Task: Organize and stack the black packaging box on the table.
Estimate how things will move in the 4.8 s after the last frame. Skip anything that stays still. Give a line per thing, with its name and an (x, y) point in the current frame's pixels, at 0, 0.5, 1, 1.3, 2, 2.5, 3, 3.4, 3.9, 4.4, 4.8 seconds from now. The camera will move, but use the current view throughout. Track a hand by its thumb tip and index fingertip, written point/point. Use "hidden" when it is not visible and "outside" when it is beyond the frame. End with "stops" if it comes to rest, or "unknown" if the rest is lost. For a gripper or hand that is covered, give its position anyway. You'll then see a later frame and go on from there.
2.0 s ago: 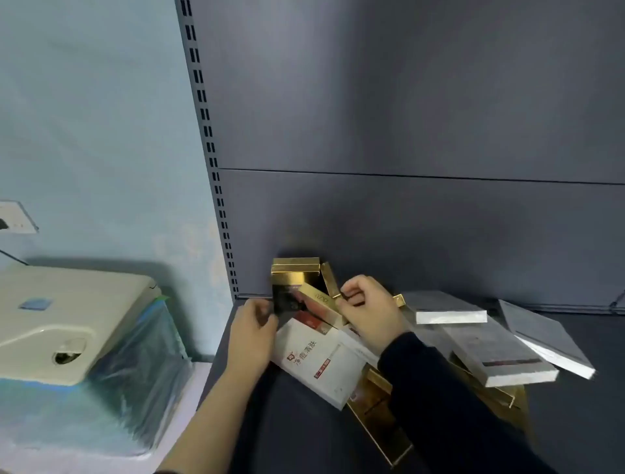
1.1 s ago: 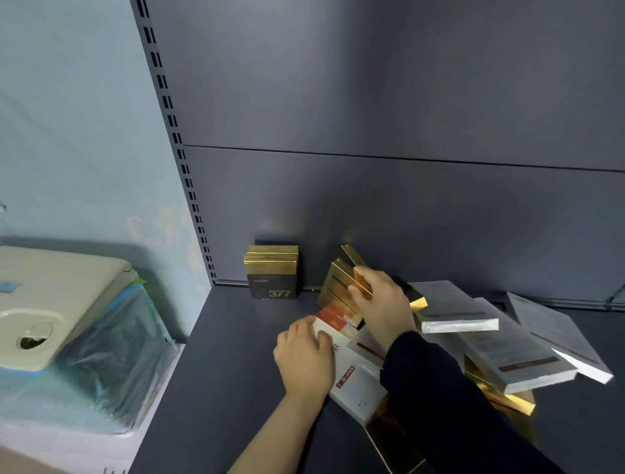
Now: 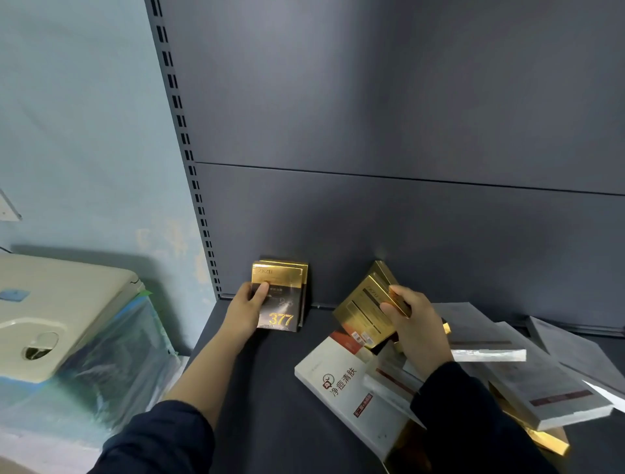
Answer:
black and gold 377 box: (367, 312) (369, 309) (301, 345) (241, 350) (249, 343) (256, 374) (240, 373) (225, 378) (229, 377) (219, 379) (219, 379)
black and gold 377 box: (385, 278) (378, 270) (263, 324) (265, 336) (271, 363) (262, 362) (275, 372) (289, 388) (273, 390) (282, 394) (282, 394)
black and gold 377 box: (419, 319) (419, 319) (419, 319) (419, 319) (419, 319) (419, 319) (419, 319) (419, 319) (419, 319) (405, 316) (393, 306)
left hand: (266, 283)/(269, 289) (266, 285)/(260, 286) (307, 334)/(293, 302) (241, 328)/(240, 322) (239, 327)/(253, 334) (253, 321)/(285, 328) (234, 332)/(268, 343) (223, 363)/(228, 342) (226, 359)/(211, 343) (309, 359)/(308, 340) (348, 348)/(357, 343)
right hand: (385, 298)/(390, 287) (386, 296)/(383, 282) (308, 310)/(311, 291) (293, 337)/(289, 329) (268, 358)/(262, 346) (270, 347)/(279, 309) (288, 367)/(313, 318) (307, 373)/(320, 342) (294, 367)/(317, 337) (392, 341)/(398, 315) (396, 323)/(404, 316)

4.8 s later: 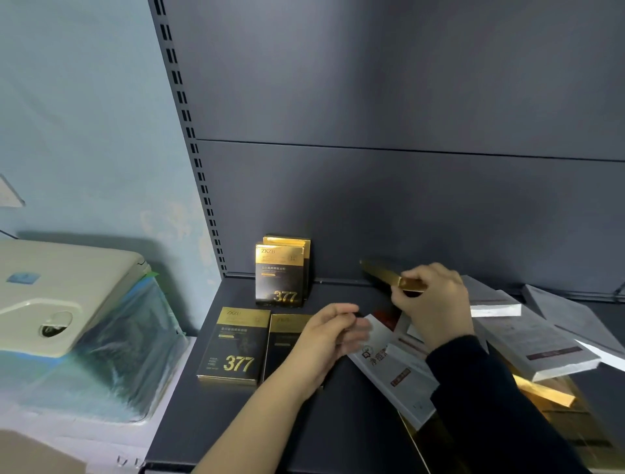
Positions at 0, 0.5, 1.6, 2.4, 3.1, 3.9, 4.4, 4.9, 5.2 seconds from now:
black and gold 377 box: (279, 275) (279, 275) (279, 275) (279, 275) (243, 237) (233, 339) (231, 354) stops
black and gold 377 box: (288, 242) (288, 242) (288, 242) (288, 242) (289, 267) (287, 267) (285, 250) (274, 307) (277, 340)
black and gold 377 box: (393, 277) (308, 320) (285, 317) (303, 344) stops
left hand: (351, 313)/(359, 308) (298, 317)/(305, 303) (273, 327)/(261, 303) (253, 275)/(239, 270) (229, 252)/(232, 260) (214, 335)/(197, 366) (227, 298)/(221, 277) (264, 308)/(269, 281) (264, 335)/(260, 316)
right hand: (396, 289)/(403, 282) (338, 331)/(345, 308) (310, 339)/(312, 317) (323, 285)/(325, 270) (308, 275)/(308, 263) (306, 275)/(307, 263) (307, 260)/(307, 249) (299, 308)/(293, 299) (300, 337)/(304, 320)

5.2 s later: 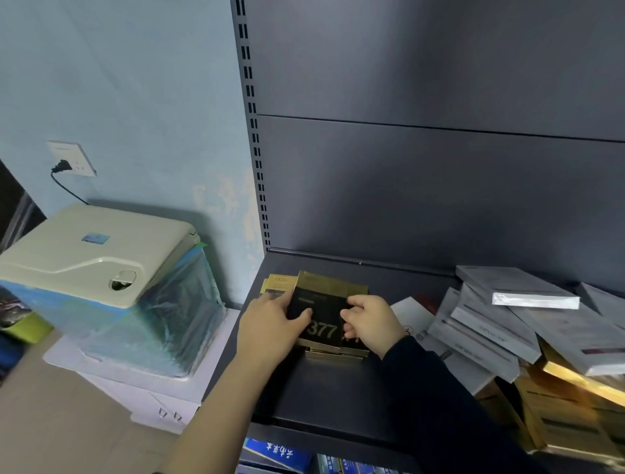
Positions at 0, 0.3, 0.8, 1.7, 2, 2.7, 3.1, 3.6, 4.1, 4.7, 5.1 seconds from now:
black and gold 377 box: (320, 311) (310, 308) (289, 307) stops
black and gold 377 box: (581, 378) (581, 378) (581, 378) (581, 378) (567, 363) (615, 359) outside outside outside (425, 320) (311, 320)
black and gold 377 box: (564, 415) (564, 415) (564, 415) (564, 415) (564, 415) (564, 415) (576, 415) (575, 368) (562, 355) (394, 294) (280, 298)
left hand: (310, 304)/(306, 287) (298, 307)/(295, 302) (283, 294)/(264, 277) (558, 395)/(554, 394) (556, 436)/(566, 423) (553, 449)/(562, 426) (572, 450)/(569, 385) (597, 419)/(593, 402) (567, 272)/(560, 301) (417, 284)/(405, 275) (287, 283)/(295, 282)
right hand: (343, 310)/(345, 296) (332, 304)/(337, 287) (315, 302)/(318, 294) (604, 402)/(609, 383) (596, 403)/(597, 380) outside outside outside outside (449, 268)/(433, 280) (328, 309)/(321, 303)

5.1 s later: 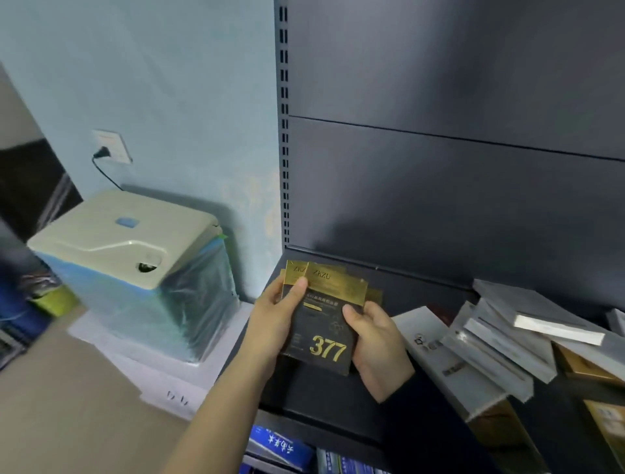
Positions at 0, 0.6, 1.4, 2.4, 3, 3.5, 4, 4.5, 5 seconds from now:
black and gold 377 box: (326, 318) (360, 315) (354, 344) hidden hidden hidden hidden hidden hidden
black and gold 377 box: (298, 293) (290, 290) (352, 295) (368, 314) stops
black and gold 377 box: (508, 438) (508, 438) (508, 438) (508, 438) (516, 455) outside (569, 395) (422, 307) (385, 297)
left hand: (306, 279)/(313, 279) (271, 264)/(288, 268) (332, 268)/(343, 276) (446, 333)/(463, 336) (507, 403)/(500, 420) (594, 446)/(566, 452) (553, 395)/(572, 389) (397, 303)/(399, 291) (366, 298)/(356, 289)
right hand: (343, 309)/(337, 302) (375, 301)/(371, 287) (394, 280)/(381, 275) (485, 355)/(474, 359) (529, 412)/(514, 415) outside/(607, 464) (527, 411)/(542, 372) (431, 340)/(443, 320) (412, 249)/(399, 246)

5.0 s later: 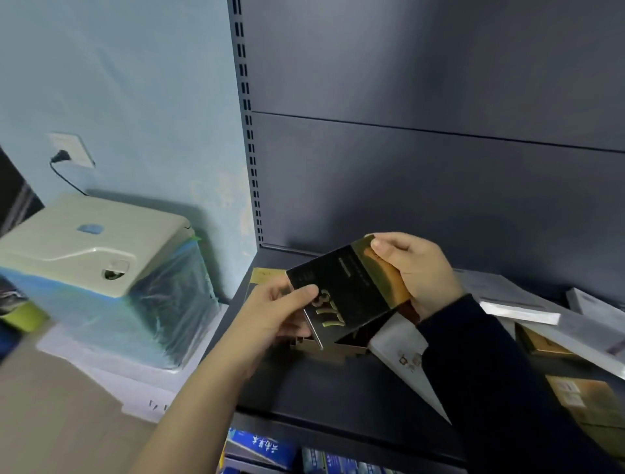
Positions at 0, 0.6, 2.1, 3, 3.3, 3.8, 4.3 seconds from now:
black and gold 377 box: (349, 289) (260, 292) (288, 298) stops
black and gold 377 box: (589, 410) (589, 410) (596, 417) (478, 320) (468, 315) (447, 313) (413, 283)
left hand: (329, 291)/(322, 283) (244, 290)/(241, 309) (522, 383)/(536, 374) (471, 301)/(476, 301) (436, 303)/(441, 286) (431, 309)/(444, 310) (396, 283)/(406, 284)
right hand: (375, 241)/(363, 238) (358, 272)/(350, 272) (557, 419)/(624, 411) (527, 330)/(482, 316) (518, 300)/(504, 301) (529, 311)/(505, 319) (518, 331)/(546, 327)

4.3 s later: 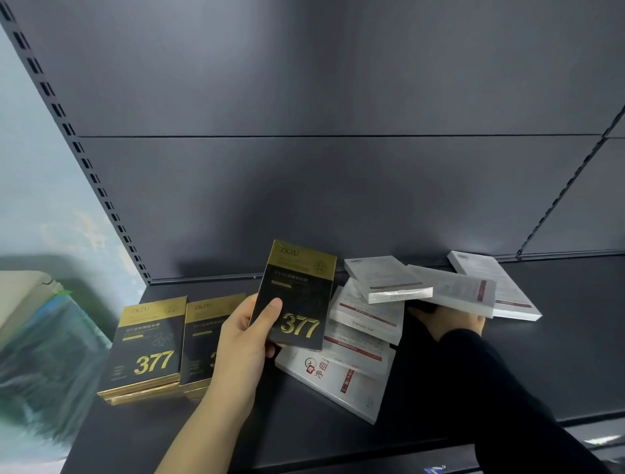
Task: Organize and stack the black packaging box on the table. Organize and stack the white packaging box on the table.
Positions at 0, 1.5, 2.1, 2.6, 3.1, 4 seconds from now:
black and gold 377 box: (294, 294) (153, 296) (113, 329) (144, 334) stops
black and gold 377 box: (426, 308) (234, 278) (213, 314) (213, 327) stops
left hand: (275, 299)/(286, 297) (140, 325)/(151, 303) (85, 338)/(109, 335) (121, 342)/(111, 327) (121, 345)/(126, 322) (294, 291)/(308, 286)
right hand: (409, 305)/(431, 295) (258, 282)/(249, 264) (197, 271)/(201, 268) (200, 285)/(203, 285) (216, 284)/(212, 286) (398, 283)/(372, 296)

